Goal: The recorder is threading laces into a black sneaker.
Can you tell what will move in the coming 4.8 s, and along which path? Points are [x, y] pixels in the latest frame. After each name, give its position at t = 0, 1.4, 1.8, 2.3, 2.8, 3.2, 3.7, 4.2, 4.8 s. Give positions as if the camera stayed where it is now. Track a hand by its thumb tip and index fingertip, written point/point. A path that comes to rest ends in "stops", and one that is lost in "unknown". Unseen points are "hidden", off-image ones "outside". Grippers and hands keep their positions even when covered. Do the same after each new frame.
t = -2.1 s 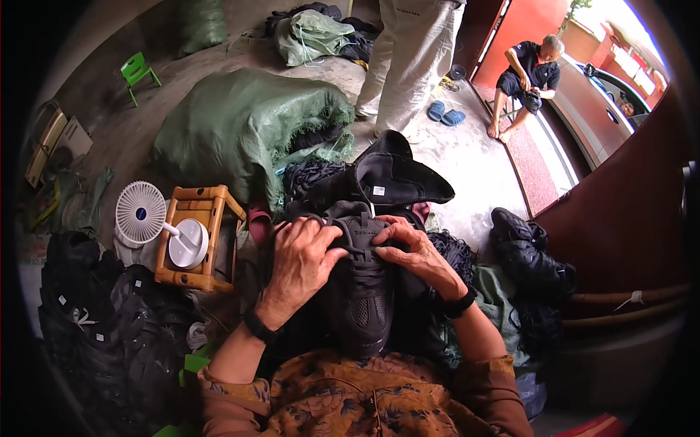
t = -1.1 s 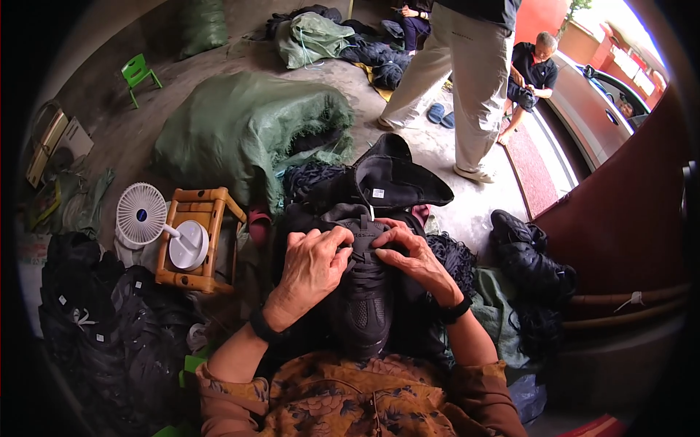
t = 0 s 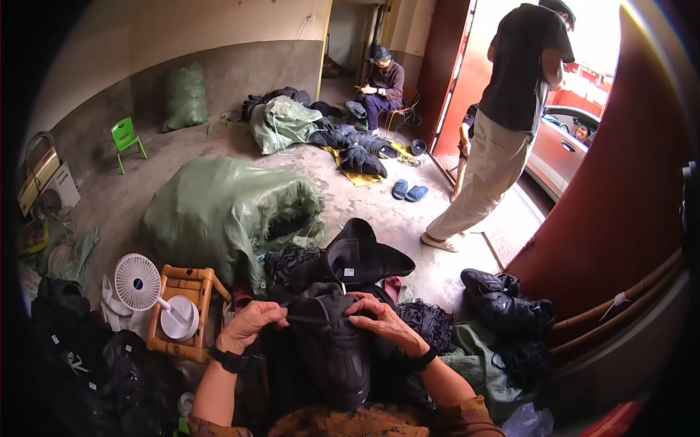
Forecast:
black shoelace: [317, 322] [333, 324] [330, 327] [344, 332] [341, 335] [345, 326] [347, 334] [370, 327] [350, 326]
left hand: [284, 310]/[283, 321] [129, 249]/[133, 246] [66, 253]/[70, 247] [336, 319]/[334, 318] [323, 331]/[325, 329] [336, 328]/[338, 318] [337, 332]/[335, 316] [315, 336]/[306, 313] [314, 330]/[306, 323]
right hand: [354, 322]/[348, 314] [354, 320]/[351, 315] [351, 302]/[345, 291] [347, 300]/[339, 289] [348, 304]/[339, 295] [350, 303]/[340, 295] [348, 337]/[357, 329] [513, 299]/[514, 306] [392, 313]/[379, 315]

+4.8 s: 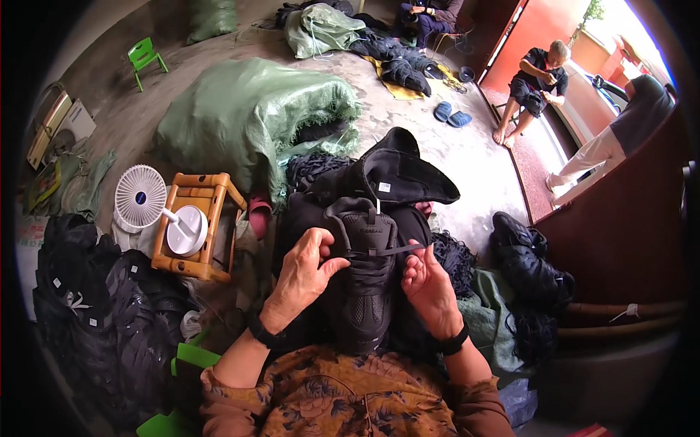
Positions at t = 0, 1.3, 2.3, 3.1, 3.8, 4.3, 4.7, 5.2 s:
black shoelace: [378, 255] [375, 258] [373, 262] [368, 262] [371, 263] [368, 260] [380, 263] [414, 233]
left hand: [336, 255]/[327, 245] [95, 213]/[98, 204] [333, 257]/[328, 251] [331, 250]/[330, 246] [340, 257]/[341, 252] [338, 257]/[339, 250] [375, 255]/[382, 245] [391, 256]/[402, 250]
right hand: [429, 246]/[415, 247] [559, 259]/[557, 253] [400, 259]/[403, 261] [398, 254]/[402, 261] [398, 255]/[400, 239] [397, 260]/[397, 249] [413, 224]/[406, 233] [520, 142]/[509, 133]

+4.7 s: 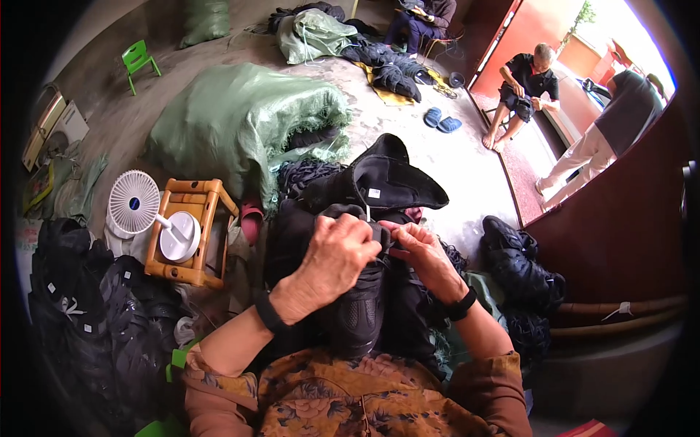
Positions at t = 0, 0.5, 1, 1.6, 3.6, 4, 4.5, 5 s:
black shoelace: [372, 268] [404, 237] [390, 246] [365, 258] stops
left hand: [367, 260]/[373, 250] [382, 261]/[393, 255] [351, 260]/[369, 239] [330, 263]/[329, 251] [401, 218]/[405, 190] [159, 186]/[163, 180] [134, 248]/[135, 241] [283, 242]/[289, 239]
right hand: [403, 229]/[396, 238] [508, 148]/[497, 139] [586, 185]/[582, 183] [412, 240]/[407, 241] unknown

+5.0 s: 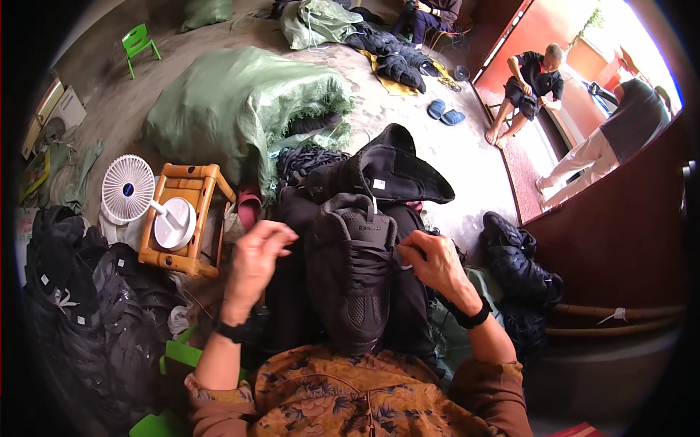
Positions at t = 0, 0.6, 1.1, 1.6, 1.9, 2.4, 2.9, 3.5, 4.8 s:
black shoelace: [369, 253] [366, 255] [377, 263] [368, 259] [371, 260] [384, 252] [392, 253] [397, 251] [356, 259]
left hand: [284, 233]/[290, 230] [330, 247]/[328, 241] [347, 251]/[349, 246] [339, 248]/[346, 239] [358, 263]/[350, 247] [365, 263]/[362, 252] [389, 263]/[381, 253] [392, 261]/[380, 251] [335, 254]/[340, 238]
right hand: [400, 250]/[402, 250] [398, 244]/[398, 251] [395, 246]/[401, 245] [398, 251]/[400, 237] [386, 236]/[384, 237] [543, 185]/[539, 193] [415, 232]/[408, 236] [412, 225]/[407, 233] [353, 240]/[350, 236]

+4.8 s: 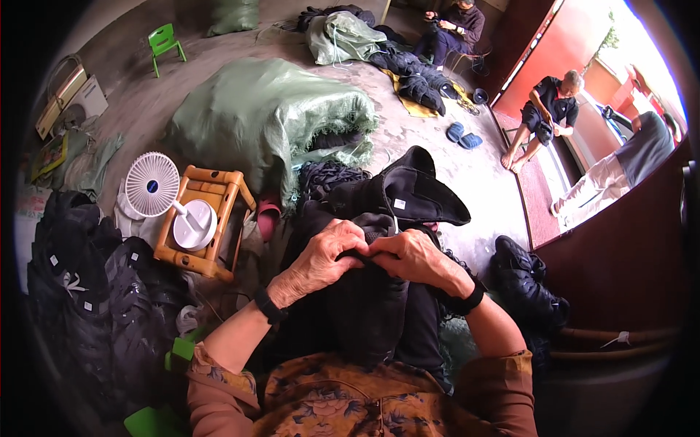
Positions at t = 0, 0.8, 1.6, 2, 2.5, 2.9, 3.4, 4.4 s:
black shoelace: [377, 273] [398, 250] [400, 252] [402, 253] [501, 282] [408, 255] [388, 257] [391, 260]
left hand: [358, 267]/[364, 253] [364, 262]/[376, 253] [367, 261]/[369, 259] [355, 261]/[356, 257] [420, 258]/[440, 230] [221, 156]/[230, 146] [186, 175]/[190, 164] [357, 247]/[355, 242]
right hand: [376, 255]/[373, 251] [595, 175]/[587, 175] [575, 175]/[569, 171] [587, 172]/[584, 168] [679, 149]/[670, 119] [575, 227]/[570, 232] [427, 254]/[424, 256] [415, 255]/[417, 262]

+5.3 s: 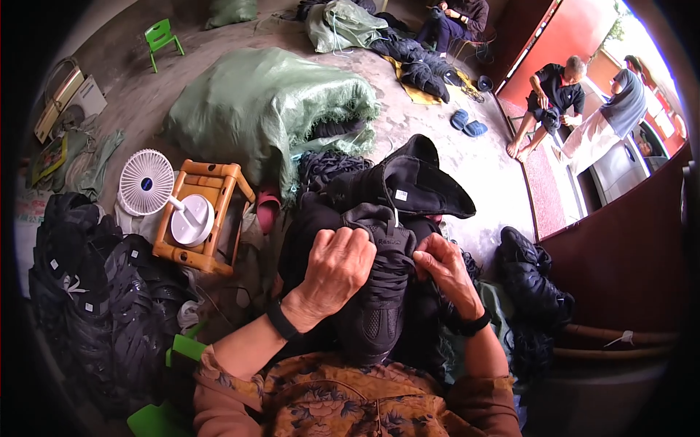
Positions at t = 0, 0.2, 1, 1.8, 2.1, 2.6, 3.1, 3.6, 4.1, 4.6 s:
black sneaker upper: [374, 285] [376, 284] [378, 287] [377, 289] [381, 280] [367, 286] [371, 286] [375, 274] [378, 275] [373, 196]
black shoelace: [388, 263] [390, 260] [400, 273] [458, 224] [399, 250] [379, 273] [398, 244] [388, 266] [387, 241] [361, 179]
left hand: [362, 252]/[362, 252] [363, 251]/[362, 246] [393, 262]/[404, 249] [420, 270]/[437, 243] [383, 299]/[414, 291] [351, 254]/[354, 239] [353, 283]/[367, 237] [365, 203]/[361, 194] [348, 201]/[360, 202] [365, 222]/[369, 213]
right hand: [414, 252]/[419, 258] [414, 250]/[420, 239] [411, 233]/[406, 243] [541, 179]/[532, 179] [469, 221]/[469, 210] [377, 258]/[371, 249] [501, 208]/[500, 205] [361, 361]/[352, 332] [390, 338]/[377, 311] [392, 196]/[398, 177]

